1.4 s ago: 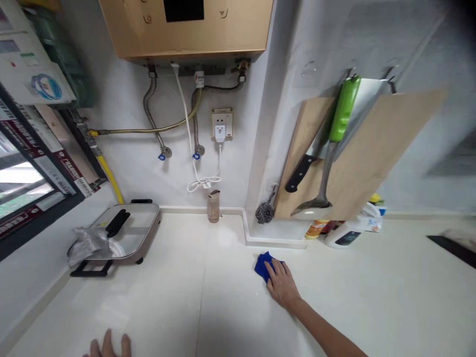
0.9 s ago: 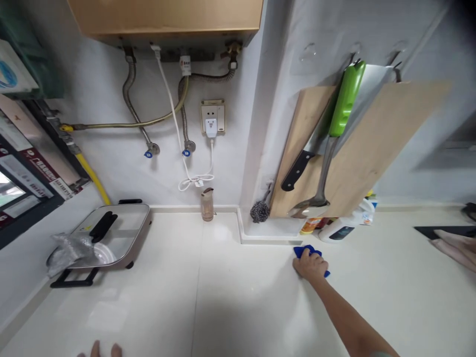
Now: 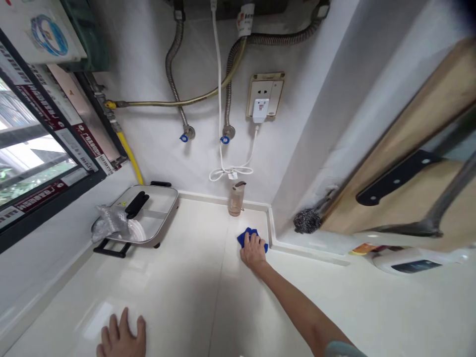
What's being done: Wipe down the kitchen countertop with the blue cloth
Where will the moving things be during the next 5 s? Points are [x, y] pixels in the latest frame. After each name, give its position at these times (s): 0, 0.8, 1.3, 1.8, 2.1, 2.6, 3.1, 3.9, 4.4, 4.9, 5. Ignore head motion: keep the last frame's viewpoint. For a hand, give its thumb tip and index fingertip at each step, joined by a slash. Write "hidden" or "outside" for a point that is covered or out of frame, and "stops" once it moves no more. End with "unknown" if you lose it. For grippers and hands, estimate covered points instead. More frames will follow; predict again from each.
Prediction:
blue cloth: [252, 241] [254, 218] [257, 220] [255, 224] [252, 253] [316, 306] [407, 342] [223, 275] outside outside outside
left hand: [139, 317]/[125, 311] [138, 317]/[124, 312] [139, 316]/[124, 311] [138, 317]/[124, 312] [137, 318]/[124, 311] [145, 320]/[125, 309] outside/[105, 348] outside/[105, 348] outside/[105, 349] stops
right hand: [245, 248]/[249, 233] [253, 225]/[250, 214] [256, 223]/[249, 214] [252, 233]/[247, 220] [249, 267]/[243, 249] [321, 327]/[306, 298] [392, 341]/[405, 340] [217, 290]/[222, 266] outside/[286, 344] outside outside

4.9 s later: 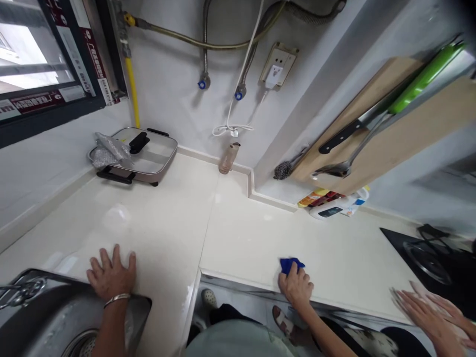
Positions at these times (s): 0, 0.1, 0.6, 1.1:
blue cloth: [292, 267] [281, 263] [219, 256] [299, 278]
right hand: [287, 273]/[295, 263] [277, 271]/[284, 259] [218, 276]/[217, 250] [302, 289]/[302, 271]

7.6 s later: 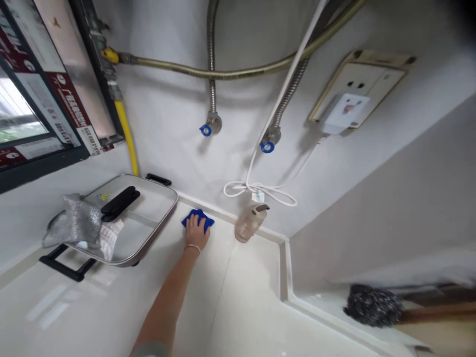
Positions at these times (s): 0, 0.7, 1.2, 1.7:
blue cloth: [198, 220] [231, 353] outside outside
left hand: [207, 228]/[205, 220] outside outside/[229, 336] outside/[211, 338]

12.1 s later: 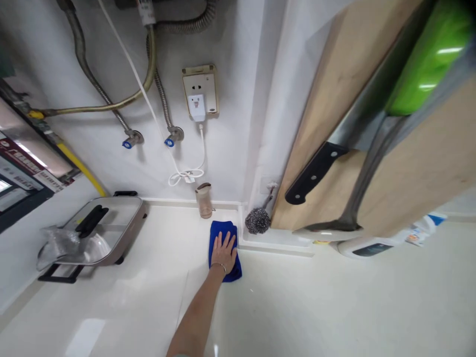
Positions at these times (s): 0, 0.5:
blue cloth: [224, 250] [226, 229]
left hand: [235, 249]/[235, 235] [235, 227]/[237, 217]

